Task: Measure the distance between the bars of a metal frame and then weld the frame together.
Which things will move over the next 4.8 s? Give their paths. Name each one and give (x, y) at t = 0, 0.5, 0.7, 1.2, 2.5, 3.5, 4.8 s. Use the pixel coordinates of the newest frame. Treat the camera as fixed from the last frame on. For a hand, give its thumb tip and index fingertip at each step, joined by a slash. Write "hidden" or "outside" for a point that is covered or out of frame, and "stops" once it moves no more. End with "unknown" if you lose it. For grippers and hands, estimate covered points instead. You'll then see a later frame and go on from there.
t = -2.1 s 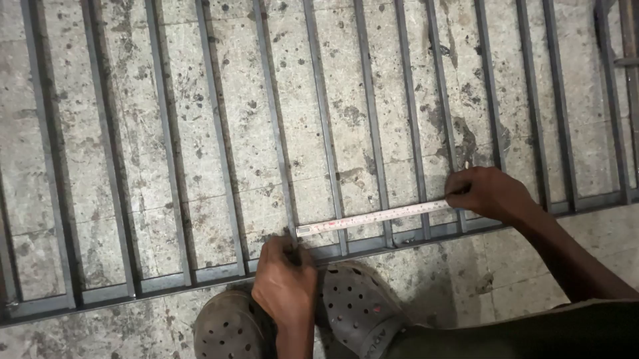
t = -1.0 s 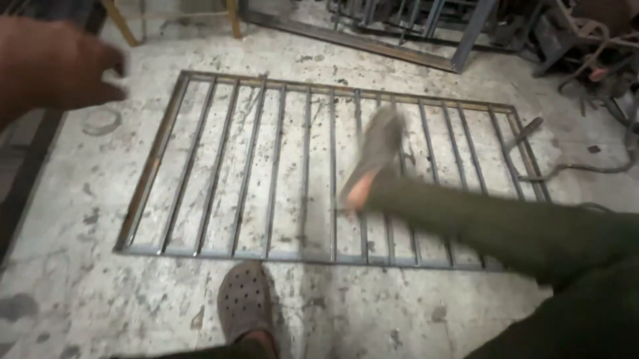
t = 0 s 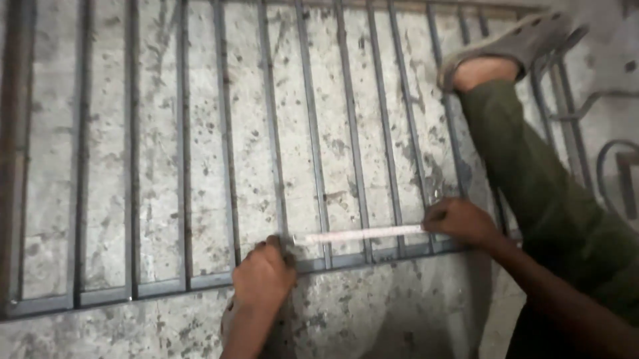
tape measure with white blade: (366, 233) (358, 231) (358, 233) (361, 234) (395, 220) stops
left hand: (290, 257)/(275, 254) (295, 255)/(280, 254) (293, 255)/(282, 258) (290, 265)/(283, 263) (343, 247)/(331, 241) stops
right hand: (426, 230)/(427, 227) (418, 219)/(418, 218) (417, 220)/(418, 217) (417, 223)/(420, 220) (454, 208)/(451, 202) (453, 209)/(451, 205) (452, 211)/(449, 207)

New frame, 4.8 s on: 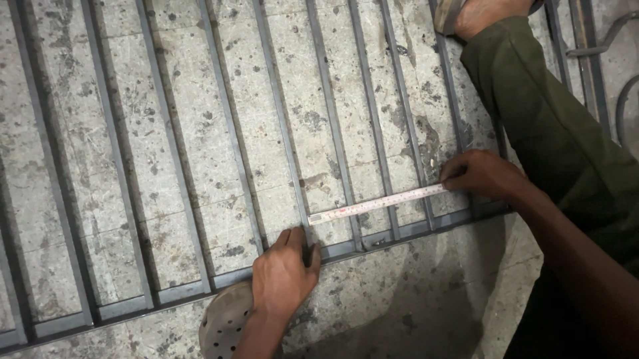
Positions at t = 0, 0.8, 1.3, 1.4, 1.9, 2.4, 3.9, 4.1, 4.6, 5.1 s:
tape measure with white blade: (381, 202) (369, 206) (338, 216) (339, 216) (337, 217) (338, 216) (367, 197) (354, 208) stops
left hand: (315, 245)/(300, 241) (271, 247)/(261, 244) (259, 262)/(245, 257) (259, 259)/(243, 259) (254, 262)/(243, 263) (253, 262)/(243, 262) (319, 277)/(309, 273) (320, 272)/(310, 260) (323, 259)/(313, 262) (317, 259)/(313, 254)
right hand: (447, 188)/(444, 181) (441, 192)/(436, 185) (404, 202)/(404, 196) (404, 202)/(403, 196) (398, 202)/(401, 197) (400, 201)/(402, 198) (430, 181)/(432, 175) (422, 190)/(418, 185) (415, 191)/(413, 185) (414, 192)/(415, 187)

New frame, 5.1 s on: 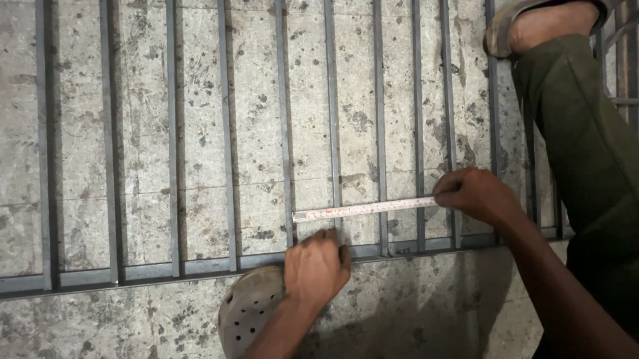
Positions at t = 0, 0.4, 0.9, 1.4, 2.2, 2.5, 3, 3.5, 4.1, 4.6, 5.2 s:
tape measure with white blade: (370, 208) (372, 208) (371, 209) (425, 207) (409, 214) (408, 214) (408, 215) (385, 208) (372, 210) stops
left hand: (334, 250)/(331, 245) (334, 249)/(334, 243) (338, 249)/(332, 244) (344, 252)/(334, 249) (342, 254)/(330, 253) (341, 253)/(330, 253) (343, 252)/(331, 252) (298, 242)/(281, 223) (281, 260)/(275, 232) (285, 263)/(278, 233) (282, 266)/(276, 237)
right hand: (438, 203)/(439, 198) (440, 203)/(441, 199) (439, 205)/(438, 199) (498, 199)/(495, 194) (479, 207)/(475, 200) (476, 207)/(475, 203) (475, 207)/(472, 203) (458, 205)/(458, 201) (442, 206)/(440, 200) stops

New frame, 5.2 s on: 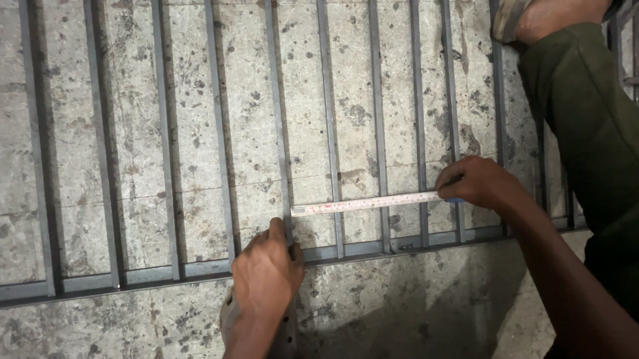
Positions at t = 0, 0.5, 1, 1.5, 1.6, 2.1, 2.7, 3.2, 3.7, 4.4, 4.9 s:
tape measure with white blade: (371, 202) (342, 194) (334, 201) (333, 202) (333, 202) (336, 201) (336, 202) (337, 203) (336, 203) (335, 202) (294, 213)
left hand: (279, 263)/(272, 233) (259, 242)/(250, 236) (241, 250)/(231, 235) (239, 250)/(232, 244) (238, 253)/(231, 245) (241, 250)/(234, 243) (245, 249)/(235, 242) (241, 249)/(235, 238) (240, 252)/(233, 236) (241, 252)/(231, 235) (178, 268)/(157, 252)
right hand: (441, 197)/(440, 191) (418, 193)/(418, 190) (405, 197)/(404, 190) (402, 198)/(402, 191) (402, 198)/(402, 191) (404, 198)/(406, 194) (405, 198)/(407, 194) (406, 198)/(407, 194) (406, 198)/(408, 194) (405, 199)/(406, 194) (367, 203)/(368, 197)

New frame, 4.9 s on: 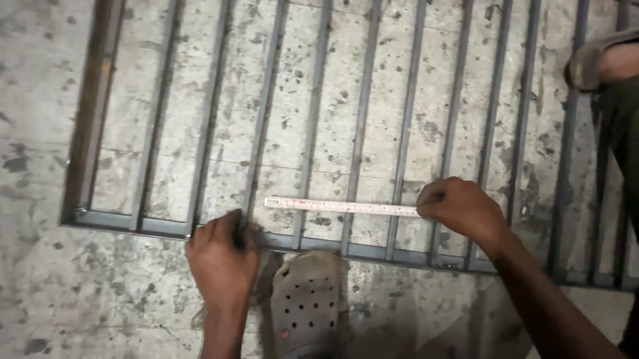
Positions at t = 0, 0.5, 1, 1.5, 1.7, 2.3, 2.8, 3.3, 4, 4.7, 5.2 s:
tape measure with white blade: (347, 207) (343, 202) (343, 201) (342, 201) (342, 200) (342, 200) (342, 199) (331, 207) (303, 210) stops
left hand: (245, 230)/(231, 211) (252, 225)/(244, 213) (252, 223)/(244, 213) (250, 221)/(242, 211) (250, 221)/(242, 212) (250, 220)/(242, 211) (252, 219)/(243, 212) (239, 228)/(224, 214) (207, 229)/(195, 217) stops
right hand: (422, 212)/(422, 207) (412, 211)/(414, 208) (412, 209)/(414, 208) (413, 209)/(414, 207) (413, 210)/(414, 208) (410, 208)/(412, 206) (411, 208)/(412, 206) (403, 213)/(405, 211) (375, 215)/(375, 211) (374, 218)/(376, 214) (373, 219)/(376, 217)

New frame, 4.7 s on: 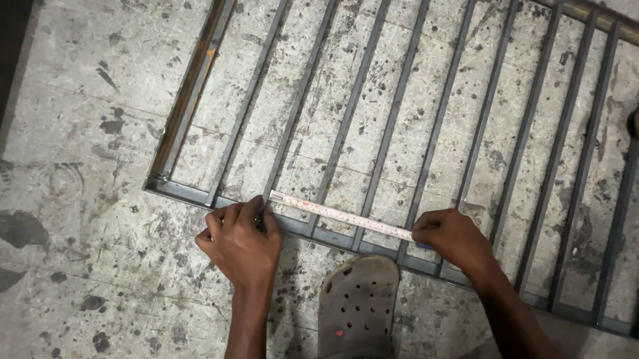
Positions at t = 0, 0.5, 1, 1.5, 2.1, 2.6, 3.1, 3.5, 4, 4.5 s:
tape measure with white blade: (347, 217) (349, 218) (349, 217) (354, 213) (315, 195) (314, 194) (314, 193) (316, 194) (313, 194) (308, 185)
left hand: (263, 212)/(257, 199) (263, 211)/(257, 199) (264, 212)/(256, 199) (265, 212)/(257, 198) (227, 194)/(211, 181) stops
right hand: (417, 236)/(417, 234) (416, 237)/(416, 236) (416, 237)/(417, 236) (422, 234)/(422, 235) (380, 213)/(382, 210) (379, 217)/(383, 214) (380, 217)/(385, 213) (380, 218)/(386, 215) (379, 218)/(383, 214) (378, 213)/(384, 211)

